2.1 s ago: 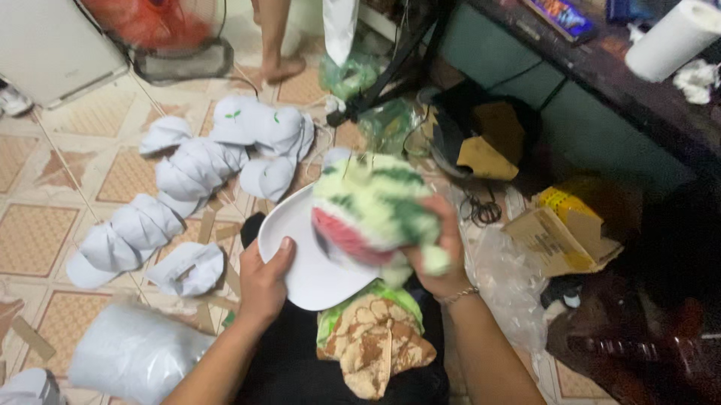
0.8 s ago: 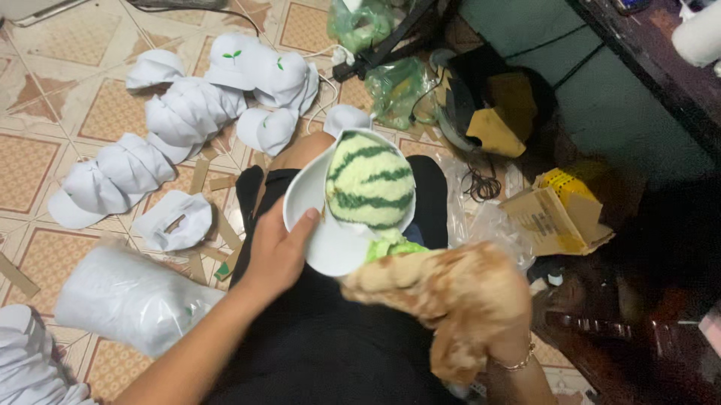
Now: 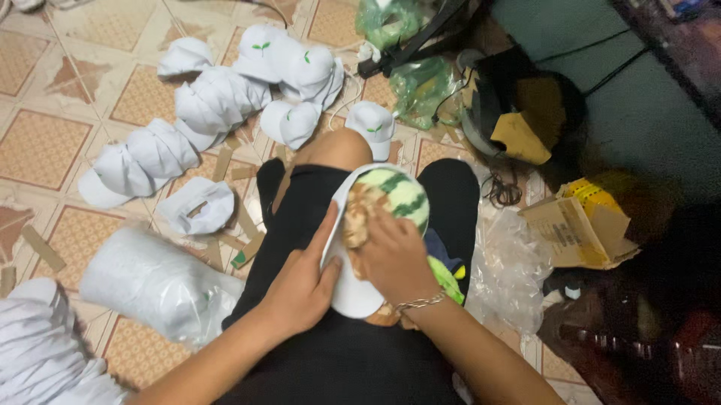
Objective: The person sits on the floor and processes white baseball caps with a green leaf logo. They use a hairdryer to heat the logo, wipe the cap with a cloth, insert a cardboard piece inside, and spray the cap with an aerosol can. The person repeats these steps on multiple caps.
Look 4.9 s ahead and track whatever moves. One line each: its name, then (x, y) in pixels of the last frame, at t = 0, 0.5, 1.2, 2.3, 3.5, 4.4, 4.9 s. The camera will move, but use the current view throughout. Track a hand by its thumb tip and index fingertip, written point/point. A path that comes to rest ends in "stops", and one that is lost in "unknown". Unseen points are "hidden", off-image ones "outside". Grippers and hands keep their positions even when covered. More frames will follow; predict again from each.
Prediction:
white cap with green leaf logo: (366, 234) (364, 237) (367, 238) (351, 246) (344, 250) (350, 242) (365, 239)
watermelon plush toy: (394, 200) (399, 199) (394, 210) (386, 237) (378, 212) (387, 214) (399, 211)
brown floral cloth: (363, 225) (362, 220) (357, 222) (361, 285) (356, 217) hidden hidden
green, navy and yellow cloth bundle: (444, 270) (444, 270) (444, 270) (491, 327) (382, 261) (383, 258) (389, 254)
left hand: (337, 263)/(329, 202) (333, 264)/(326, 205) (337, 262)/(333, 206) (323, 276)/(318, 235) (326, 284)/(320, 216) (323, 307)/(339, 227) (335, 300)/(343, 226)
right hand: (358, 254)/(363, 243) (354, 251)/(345, 230) (369, 262)/(359, 243) (506, 318)/(511, 273) (356, 291)/(358, 263) (348, 276)/(344, 273) (367, 279)/(357, 270)

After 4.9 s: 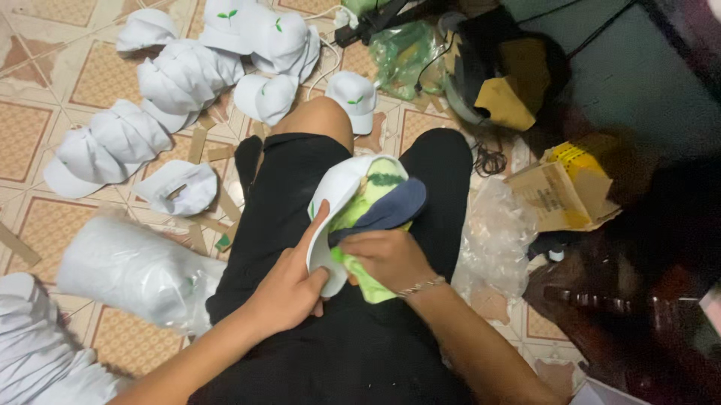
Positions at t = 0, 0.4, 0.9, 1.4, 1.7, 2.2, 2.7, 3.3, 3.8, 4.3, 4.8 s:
white cap with green leaf logo: (349, 211) (378, 207) (371, 204) (358, 199) (353, 195) (363, 100) (304, 29) (278, 29) outside (315, 21) (338, 44)
green, navy and yellow cloth bundle: (377, 225) hidden hidden hidden hidden hidden hidden hidden hidden (332, 91) hidden
white handheld steamer: hidden hidden hidden hidden hidden hidden (290, 160) (320, 190) (353, 114) (493, 45) (483, 72)
left hand: (322, 275)/(326, 199) (369, 293)/(395, 235) (341, 268)/(334, 254) (319, 244)/(312, 246) (306, 230)/(296, 215) (277, 143)/(326, 120) (268, 65)/(286, 45) (248, 68)/(263, 54) (173, 23)/(231, 5) (238, 32)/(267, 18) (281, 57)/(300, 38)
right hand: (356, 252)/(345, 244) (351, 253)/(361, 216) (341, 244)/(354, 210) (419, 218)/(383, 210) (409, 211)/(384, 200) (399, 139)/(379, 128) (375, 118)/(361, 118) (307, 206)/(310, 193) (374, 132)/(365, 138) (463, 99)/(458, 109) (445, 118)/(446, 113)

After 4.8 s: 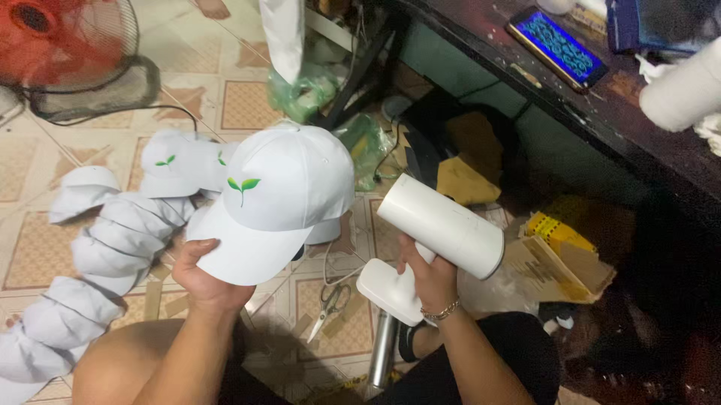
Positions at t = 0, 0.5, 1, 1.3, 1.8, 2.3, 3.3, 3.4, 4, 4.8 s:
white cap with green leaf logo: (276, 200) (291, 209) (288, 215) (289, 212) (293, 217) (299, 226) (306, 220) (310, 225) (320, 232) (324, 251)
brown floral cloth: hidden hidden hidden hidden hidden hidden (285, 191) (294, 193) (312, 205) (321, 220)
green, navy and yellow cloth bundle: hidden hidden hidden hidden hidden hidden (260, 215) (264, 217) (289, 219) (293, 227)
white handheld steamer: (428, 245) (408, 246) (391, 254) (394, 249) (378, 262) (398, 240) (385, 252) (387, 244) (383, 245) (387, 230)
left hand: (213, 241)/(234, 199) (229, 247)/(253, 209) (231, 255)/(258, 218) (226, 255)/(258, 216) (255, 259)/(269, 236) (277, 272)/(283, 271) (275, 275)/(285, 242) (285, 280)/(294, 237) (297, 272)/(301, 251) (296, 281)/(303, 265)
right hand: (403, 244)/(403, 236) (383, 252)/(388, 247) (374, 250)/(383, 246) (375, 253)/(383, 258) (369, 259)/(376, 236) (377, 250)/(390, 251) (375, 253)/(384, 242) (371, 250)/(382, 235) (372, 248)/(382, 224) (381, 252)/(390, 233)

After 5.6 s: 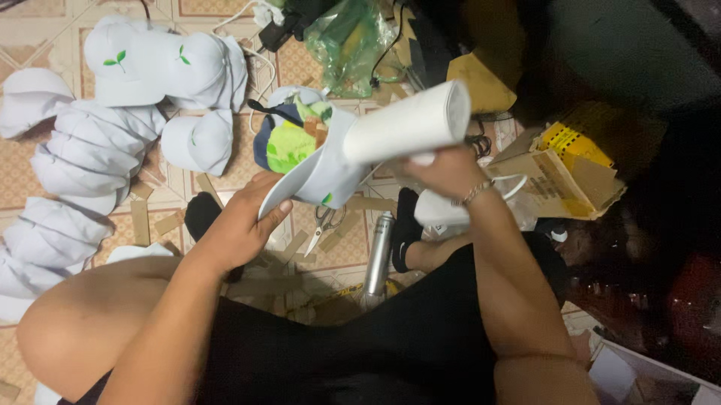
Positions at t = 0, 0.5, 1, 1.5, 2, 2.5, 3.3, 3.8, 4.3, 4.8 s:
white cap with green leaf logo: (324, 166) (306, 161) (297, 138) (289, 144) (293, 143) (288, 138) (284, 137) (284, 137) (278, 128) (283, 127)
brown floral cloth: (317, 130) (298, 122) (281, 117) (263, 110) (258, 107) (258, 104) hidden hidden hidden hidden
green, navy and yellow cloth bundle: (284, 141) (272, 147) (253, 133) (249, 144) (246, 136) (243, 133) hidden hidden hidden hidden
white handheld steamer: (412, 141) (393, 163) (400, 147) (383, 165) (397, 148) (387, 159) (382, 157) (396, 141) (379, 167) (385, 165)
left hand: (291, 205)/(298, 186) (288, 196)/(292, 180) (277, 180)/(288, 178) (274, 190)/(284, 178) (267, 187)/(282, 185) (265, 185)/(281, 181) (281, 189)/(279, 152) (270, 192)/(279, 147) (260, 189)/(273, 146) (260, 191)/(274, 145)
right hand: (397, 169)/(408, 153) (384, 180)/(387, 150) (374, 176)/(382, 177) (362, 170)/(371, 141) (377, 166)/(385, 145) (372, 172)/(382, 150) (370, 166)/(378, 138) (368, 159)/(377, 143) (362, 172)/(366, 156) (368, 173)/(376, 160)

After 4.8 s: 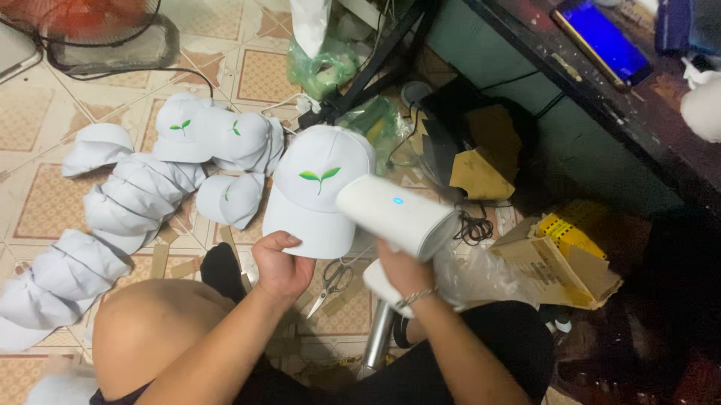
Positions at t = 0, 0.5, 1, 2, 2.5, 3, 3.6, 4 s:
white cap with green leaf logo: (319, 190) (316, 196) (318, 195) (327, 200) (330, 222) (312, 187) (285, 180) (289, 184)
white handheld steamer: (398, 230) (414, 206) (409, 221) (458, 217) (479, 228) (460, 210) (347, 250) (341, 287)
left hand: (293, 239)/(308, 203) (294, 243)/(309, 207) (290, 242)/(310, 206) (264, 226)/(289, 204) (252, 240)/(294, 210) (240, 223)/(267, 195) (282, 233)/(253, 192) (272, 235)/(269, 199)
right hand: (383, 234)/(391, 224) (386, 222)/(394, 213) (390, 229)/(395, 216) (432, 230)/(436, 227) (453, 240)/(453, 231) (436, 221)/(442, 223) (335, 272)/(339, 264) (301, 271)/(307, 252)

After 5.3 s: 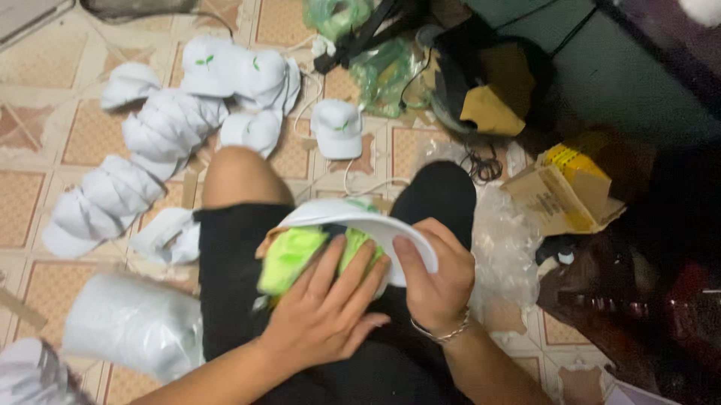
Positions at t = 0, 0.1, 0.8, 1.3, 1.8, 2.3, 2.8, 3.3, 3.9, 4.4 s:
white cap with green leaf logo: (360, 225) (367, 250) (415, 208) (341, 203) (294, 209) (296, 209) (289, 206) (467, 139) (380, 142) (348, 129)
watermelon plush toy: hidden hidden (353, 394) (325, 352) (325, 352) (325, 352) (325, 352) (325, 352) (325, 352) (453, 373)
brown floral cloth: (268, 242) (280, 247) (380, 290) (391, 321) stops
green, navy and yellow cloth bundle: (310, 259) (315, 277) (249, 305) (236, 314) (212, 288) stops
left hand: (386, 324)/(377, 263) (377, 324)/(375, 273) (283, 326)/(257, 321) (282, 300)/(315, 232) (307, 275)/(331, 192) (305, 260)/(326, 180) (303, 282)/(322, 198) (338, 403)/(366, 289) (374, 212)/(371, 196) (336, 207)/(302, 154)
right hand: (397, 235)/(396, 227) (401, 241)/(395, 243) (473, 201)/(470, 205) (355, 278)/(354, 262) (336, 259)/(316, 252) (327, 263)/(310, 256) (332, 258)/(315, 244) (509, 197)/(509, 186) (383, 254)/(397, 209) (440, 304)/(434, 233)

